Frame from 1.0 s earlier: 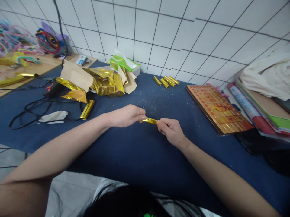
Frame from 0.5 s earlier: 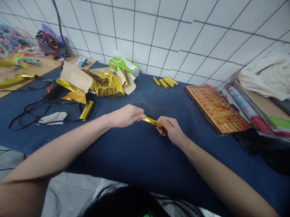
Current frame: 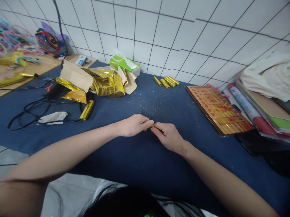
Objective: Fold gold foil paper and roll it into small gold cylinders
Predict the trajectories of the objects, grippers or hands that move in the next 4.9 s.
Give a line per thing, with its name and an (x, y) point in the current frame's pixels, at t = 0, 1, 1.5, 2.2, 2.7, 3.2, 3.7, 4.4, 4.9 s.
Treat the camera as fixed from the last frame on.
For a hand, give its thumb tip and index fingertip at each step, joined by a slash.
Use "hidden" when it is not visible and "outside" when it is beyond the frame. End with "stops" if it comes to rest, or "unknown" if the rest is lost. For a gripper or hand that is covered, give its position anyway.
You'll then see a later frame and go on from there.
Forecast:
folded gold foil paper: (153, 125) (154, 123) (151, 117) (149, 121) (153, 124) (151, 120) (155, 117) (149, 122) (148, 125)
left hand: (154, 122)/(144, 130) (152, 122)/(152, 126) (146, 110)/(142, 115) (150, 122)/(150, 123) (152, 122)/(151, 129) (148, 115)/(148, 121) (150, 113)/(151, 118) (151, 120)/(151, 122) (152, 123)/(150, 126)
right hand: (152, 128)/(154, 135) (154, 125)/(153, 131) (156, 122)/(156, 130) (155, 125)/(157, 133) (152, 128)/(155, 135) (155, 124)/(156, 132) (157, 121)/(158, 122) (159, 119)/(161, 118) (158, 120)/(160, 120)

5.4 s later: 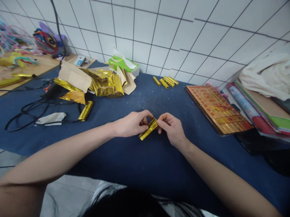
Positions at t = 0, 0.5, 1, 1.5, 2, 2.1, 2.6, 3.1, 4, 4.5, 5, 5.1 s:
folded gold foil paper: (149, 129) (150, 131) (160, 120) (153, 109) (153, 116) (153, 117) (152, 120) (154, 119) (154, 120) (156, 121) stops
left hand: (148, 127)/(154, 120) (149, 126)/(156, 118) (150, 119)/(147, 117) (145, 111)/(143, 111) (149, 116)/(150, 110) (150, 120)/(152, 114) (150, 119)/(154, 118) (148, 120)/(154, 120) (145, 123)/(156, 117) (146, 126)/(159, 122) (152, 130)/(161, 122) (153, 128)/(161, 122)
right hand: (157, 120)/(159, 122) (159, 120)/(158, 120) (164, 114)/(158, 114) (161, 117)/(163, 113) (160, 117)/(159, 118) (159, 118)/(159, 119) (158, 118)/(158, 119) (158, 119)/(157, 119) (162, 114)/(162, 117) stops

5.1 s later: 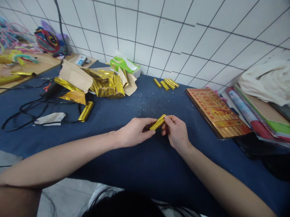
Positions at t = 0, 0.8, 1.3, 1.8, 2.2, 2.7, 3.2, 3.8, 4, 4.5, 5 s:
folded gold foil paper: (158, 123) (156, 123) (156, 124) (156, 128) (155, 129) (155, 129) (152, 131) (151, 132) (152, 130) (151, 127) (150, 129)
left hand: (154, 131)/(162, 124) (150, 129)/(159, 123) (148, 129)/(156, 124) (152, 131)/(155, 130) (149, 132)/(158, 126) (149, 133)/(154, 126) (147, 132)/(153, 127) (147, 131)/(153, 128) (149, 131)/(155, 127) (149, 129)/(155, 124) (147, 126)/(152, 125)
right hand: (164, 116)/(163, 120) (161, 119)/(162, 116) (161, 119)/(164, 120) (159, 121)/(161, 115) (160, 120)/(161, 119) (151, 138)/(150, 130) (150, 136)/(148, 129) (150, 137)/(149, 132) (152, 135)/(150, 130) (153, 131)/(150, 126) (151, 132)/(148, 128)

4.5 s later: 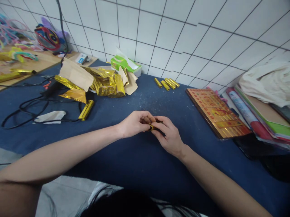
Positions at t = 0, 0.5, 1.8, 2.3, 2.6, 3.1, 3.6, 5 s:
folded gold foil paper: (152, 127) (150, 128) (154, 125) (156, 122) (158, 114) (160, 117) (160, 120) (157, 124)
left hand: (150, 128)/(155, 123) (148, 126)/(152, 124) (147, 127)/(153, 126) (145, 122)/(152, 122) (144, 115)/(151, 114) (146, 119)/(154, 118) (148, 125)/(157, 125) (150, 120)/(149, 120)
right hand: (153, 130)/(150, 125) (151, 131)/(148, 127) (159, 127)/(153, 124) (159, 125)/(157, 118) (165, 117)/(167, 114) (166, 117)/(164, 115) (166, 117)/(166, 118) (164, 118)/(165, 121)

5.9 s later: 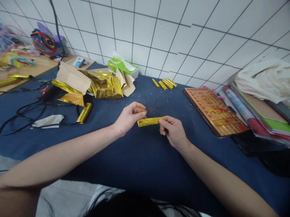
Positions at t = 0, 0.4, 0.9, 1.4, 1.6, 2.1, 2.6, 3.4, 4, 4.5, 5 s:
folded gold foil paper: (150, 122) (147, 129) (151, 131) (153, 135) (153, 137) (153, 136) (153, 137) (153, 137) (150, 115) (154, 117) (151, 117)
left hand: (147, 113)/(145, 110) (151, 126)/(152, 118) (151, 123)/(148, 123) (150, 128)/(151, 128) (150, 129)/(151, 130) (150, 129)/(150, 130) (150, 129)/(150, 130) (150, 129)/(150, 130) (143, 111)/(141, 112) (148, 112)/(143, 116) (147, 114)/(147, 116)
right hand: (159, 120)/(160, 124) (154, 124)/(159, 122) (154, 127)/(153, 122) (156, 125)/(153, 120) (156, 126)/(151, 124) (159, 124)/(156, 126) (157, 125)/(155, 127) (156, 125)/(155, 131) (155, 127)/(160, 118) (158, 122)/(159, 117) (160, 119)/(165, 114)

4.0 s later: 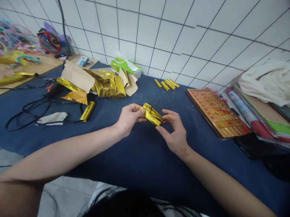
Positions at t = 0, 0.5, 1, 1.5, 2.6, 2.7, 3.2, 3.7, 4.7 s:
folded gold foil paper: (152, 115) (157, 117) (154, 117) (153, 119) (152, 123) (153, 123) (156, 121) (156, 123) (155, 130)
left hand: (146, 111)/(143, 112) (151, 112)/(146, 116) (150, 113)/(149, 115) (150, 113)/(153, 116) (154, 124)/(159, 121) (155, 124)/(160, 121) (156, 124)/(162, 121) (154, 128)/(162, 119) (152, 133)/(163, 129)
right hand: (158, 127)/(163, 118) (161, 122)/(161, 117) (162, 119)/(168, 114) (163, 121)/(162, 122) (157, 126)/(158, 127) (158, 125)/(159, 127) (158, 123)/(161, 124) (160, 121)/(162, 119) (163, 123)/(163, 124)

